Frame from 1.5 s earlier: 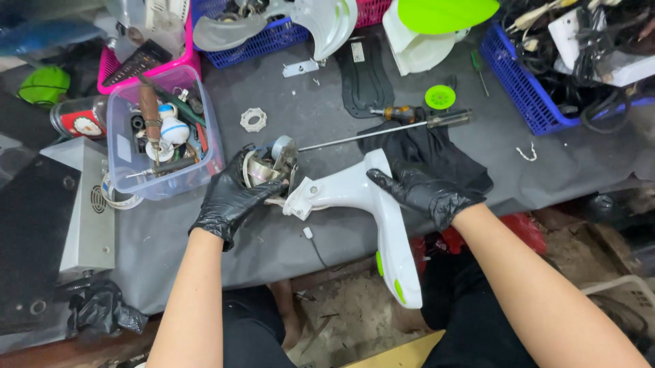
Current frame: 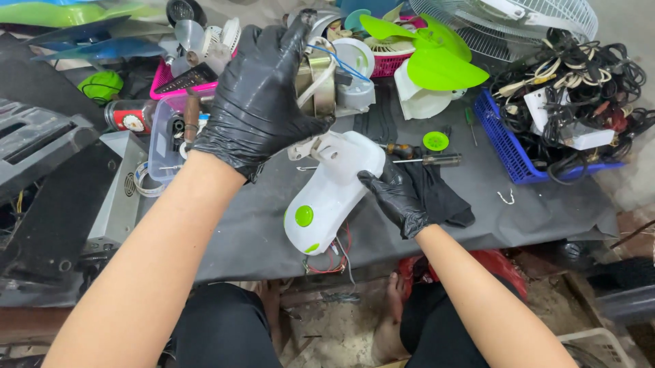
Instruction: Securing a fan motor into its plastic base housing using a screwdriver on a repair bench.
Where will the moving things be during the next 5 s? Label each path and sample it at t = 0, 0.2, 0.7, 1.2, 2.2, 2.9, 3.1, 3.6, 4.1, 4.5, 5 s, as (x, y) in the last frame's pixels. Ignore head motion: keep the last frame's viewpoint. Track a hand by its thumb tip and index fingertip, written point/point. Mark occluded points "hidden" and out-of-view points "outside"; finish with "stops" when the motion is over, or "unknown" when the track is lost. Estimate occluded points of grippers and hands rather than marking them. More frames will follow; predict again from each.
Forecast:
white and green fan base with metal motor attached: (336, 164) (332, 166) (334, 162) (328, 158) (328, 161) (330, 159) (330, 159) (329, 164) (316, 164) (320, 163) (323, 161)
left hand: (324, 116)/(306, 15) (324, 122)/(308, 31) (340, 136)/(319, 31) (315, 101)/(318, 50) (312, 100)/(317, 51) (321, 96)/(310, 48) (320, 97)/(315, 61) (320, 99)/(289, 4) (318, 161)/(271, 127) (306, 152)/(272, 117) (305, 159)/(278, 132)
right hand: (360, 174)/(366, 151) (353, 179)/(358, 155) (351, 180)/(357, 156) (350, 182)/(356, 155) (350, 182)/(357, 156) (349, 182)/(356, 155) (349, 181)/(357, 154) (350, 182)/(358, 156) (337, 173)/(348, 162) (340, 172)/(352, 159) (346, 178)/(354, 148)

